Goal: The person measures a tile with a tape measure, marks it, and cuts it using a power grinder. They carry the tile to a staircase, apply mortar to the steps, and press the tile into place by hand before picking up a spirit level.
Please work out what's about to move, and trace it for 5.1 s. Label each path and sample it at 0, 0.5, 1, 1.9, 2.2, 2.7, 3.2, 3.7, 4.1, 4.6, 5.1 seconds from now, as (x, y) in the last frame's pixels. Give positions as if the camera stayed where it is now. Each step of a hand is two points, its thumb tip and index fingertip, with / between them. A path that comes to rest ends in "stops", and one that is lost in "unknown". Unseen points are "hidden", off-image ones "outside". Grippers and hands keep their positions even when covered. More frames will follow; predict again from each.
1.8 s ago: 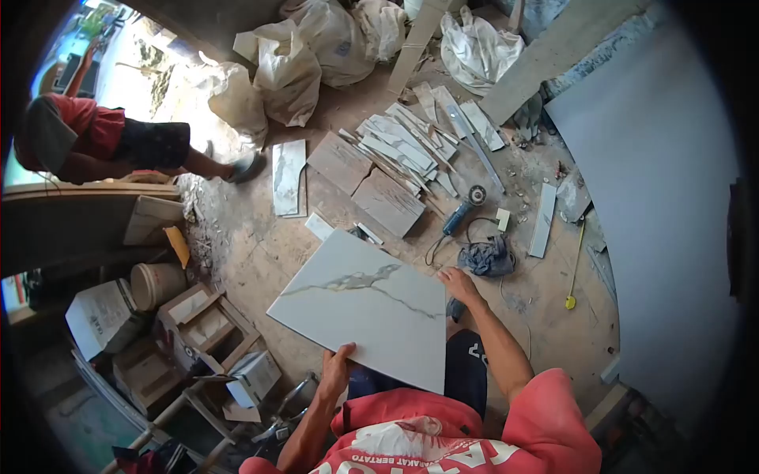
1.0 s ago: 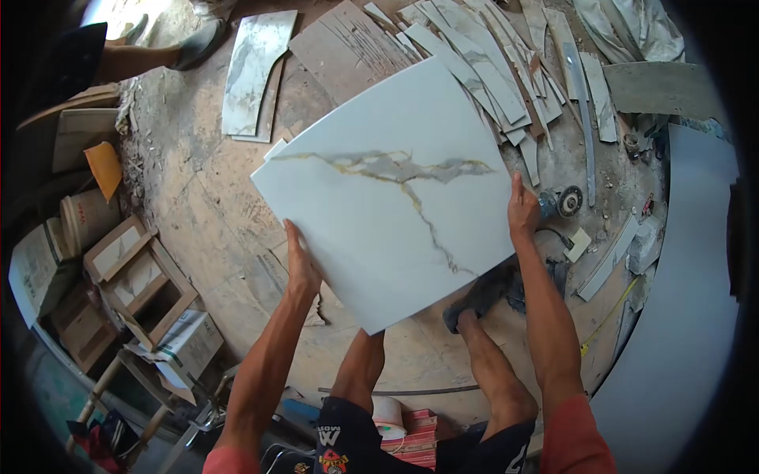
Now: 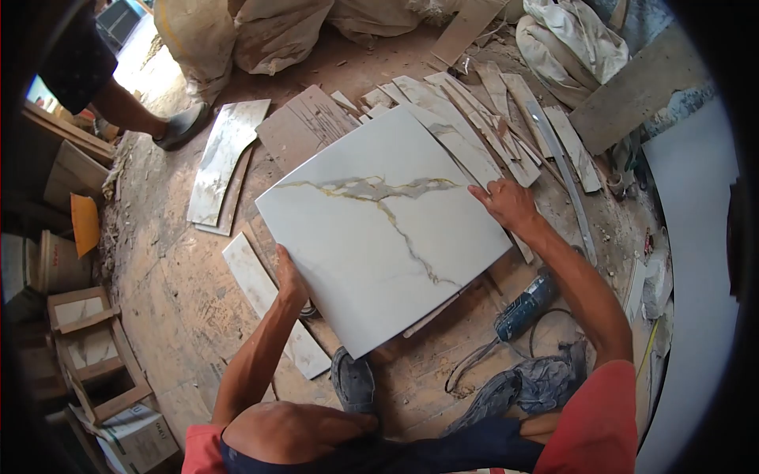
yellow tape measure: (613, 425) (613, 425) (613, 425) (599, 448) outside (633, 381) (696, 346) (629, 373) (600, 391) stops
black tape measure: (308, 309) (308, 309) (308, 309) (308, 309) (308, 309) (308, 309) (308, 309) (308, 309) (292, 298) (364, 390) (326, 399)
left hand: (280, 243)/(303, 238) (352, 242)/(352, 232) (535, 282)/(528, 256) unknown
right hand: (477, 185)/(498, 195) (561, 414)/(563, 404) (611, 434)/(593, 430) (594, 450)/(609, 445) (547, 470)/(559, 458) (625, 383)/(634, 370) (691, 334)/(703, 334) (622, 369)/(632, 376) (621, 370)/(633, 370) (427, 385)/(428, 370) (461, 318)/(468, 313)

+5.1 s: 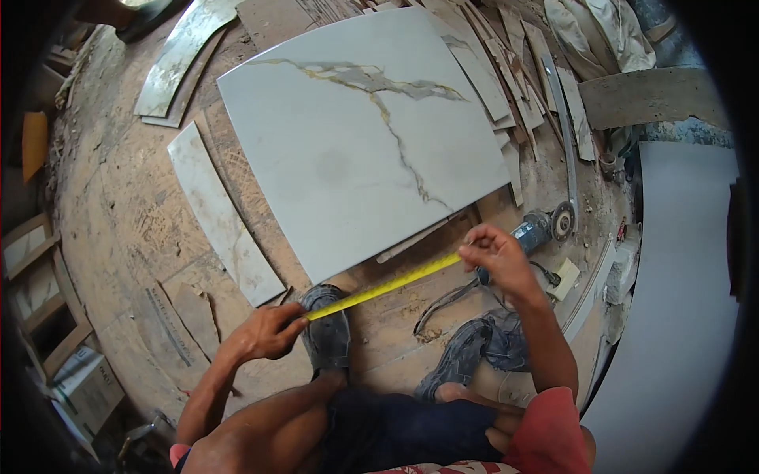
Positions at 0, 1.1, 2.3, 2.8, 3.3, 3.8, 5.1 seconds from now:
black tape measure: (280, 338) (264, 316) (262, 317) (261, 318) (260, 318) (189, 181) (179, 119)
left hand: (307, 322)/(300, 323) (302, 285)/(304, 283) (299, 285)/(303, 283) (298, 288)/(302, 288) (300, 285)/(302, 284) (224, 148)/(233, 147) (208, 89)/(210, 97)
right hand: (461, 248)/(468, 243) (483, 209)/(482, 195) (480, 210)/(481, 200) (478, 213)/(479, 208) (479, 217)/(481, 216) (430, 68)/(431, 67) (379, 12)/(384, 15)

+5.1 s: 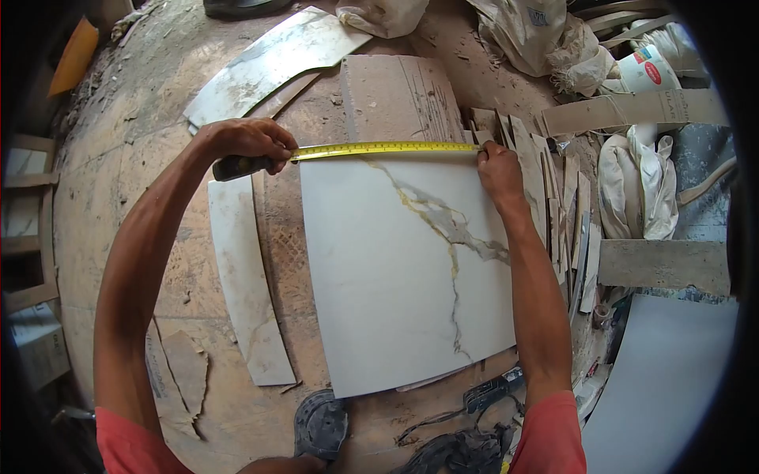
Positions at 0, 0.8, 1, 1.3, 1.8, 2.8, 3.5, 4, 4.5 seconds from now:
black tape measure: (240, 167) (235, 185) (202, 304) (271, 437) (216, 364) stops
dusty rectangular tile strip: (245, 282) (245, 282) (245, 282) (245, 282) (245, 282) (439, 411) (484, 326) (491, 293) (489, 295)
left hand: (289, 155)/(287, 165) (285, 172)/(282, 181) (279, 286)/(269, 274) (313, 416)/(303, 389) (260, 319)/(213, 302) (373, 443)/(426, 431) (467, 295)/(495, 310) (466, 266)/(489, 270) (465, 243)/(515, 227)
right hand: (485, 150)/(487, 153) (495, 172)/(494, 174) (507, 275)/(509, 274) (326, 432)/(318, 420) (439, 445)/(438, 439) (555, 411)/(537, 387) (482, 393)/(473, 396) (494, 371)/(481, 377) (482, 368)/(470, 373)

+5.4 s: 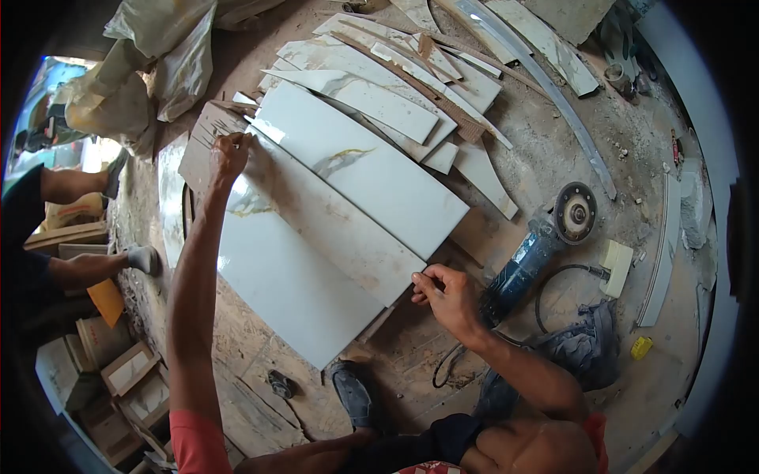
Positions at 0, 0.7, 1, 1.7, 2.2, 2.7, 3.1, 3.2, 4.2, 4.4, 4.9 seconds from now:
dusty rectangular tile strip: (332, 219) (317, 216) (319, 215) (319, 214) (321, 213) (330, 218) (324, 219) (324, 219) (311, 213) stops
metal straightedge bar: (549, 92) (549, 92) (549, 92) (549, 92) (549, 92) (549, 92) (549, 92) (549, 92) (353, 107) (345, 140) (319, 113)
left hand: (247, 135)/(244, 136) (245, 147)/(244, 137) (243, 146)/(244, 136) (240, 145)/(242, 136) (238, 143)/(242, 134) (263, 154)/(241, 135) (259, 155)/(245, 139) (258, 156)/(243, 138) (316, 235)/(267, 170) (316, 232)/(269, 171) (316, 232)/(277, 167)
right hand: (415, 275)/(418, 285) (415, 274)/(419, 287) (415, 274)/(418, 287) (416, 276)/(418, 287) (415, 274)/(418, 285) (416, 274)/(417, 284) (448, 265)/(459, 270) (537, 128)/(539, 148) (366, 118)/(379, 98) (304, 145)/(327, 132) (273, 139)/(299, 117)

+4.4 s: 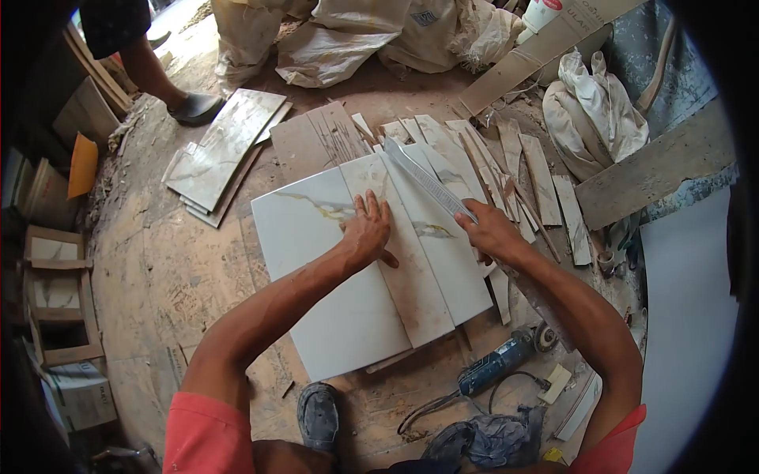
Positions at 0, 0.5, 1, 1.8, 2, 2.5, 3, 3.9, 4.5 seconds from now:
dusty rectangular tile strip: (397, 251) (396, 251) (402, 256) (415, 266) (415, 266) (404, 262) (376, 277) (356, 273) (358, 269)
metal straightedge bar: (477, 228) (479, 204) (521, 363) (578, 352) stops
blue angle grinder: (504, 359) (504, 359) (504, 359) (504, 359) (504, 359) (504, 359) (504, 359) (511, 353) (594, 377)
left hand: (392, 269)/(382, 201) (393, 269)/(392, 204) (389, 266)/(393, 202) (380, 280)/(364, 240) (368, 334)/(357, 304) (365, 356)/(357, 328) (347, 282)/(346, 281) (332, 286)/(328, 281) (412, 349)/(417, 316)
right hand: (461, 215)/(466, 215) (449, 197)/(459, 193) (531, 382)/(534, 367) (571, 351)/(584, 342) (459, 366)/(472, 350) (411, 340)/(443, 325) (378, 370)/(411, 360) (491, 358)/(503, 357) (561, 393)/(579, 388)

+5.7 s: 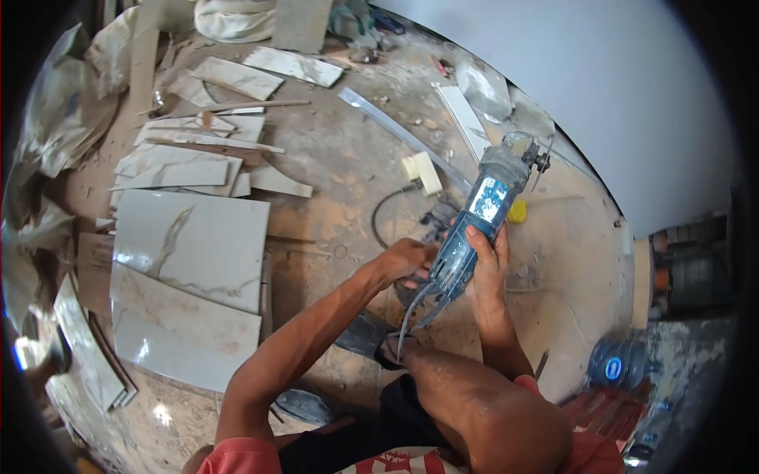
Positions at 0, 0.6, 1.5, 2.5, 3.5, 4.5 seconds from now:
blue angle grinder: (484, 213) (487, 253) (345, 216) (181, 234) (297, 237) (273, 239)
grey rag: (440, 223) (440, 223) (440, 223) (418, 253) (536, 259) (536, 259)
left hand: (436, 252)/(437, 262) (414, 170)/(421, 175) (366, 168)/(351, 160) (161, 220)/(174, 203) (313, 250)/(306, 213) (301, 247)/(303, 240)
right hand: (471, 229)/(479, 210) (480, 261)/(477, 248) (345, 201)/(331, 195) (436, 242)/(442, 225) (371, 252)/(354, 243) (282, 205)/(269, 240)

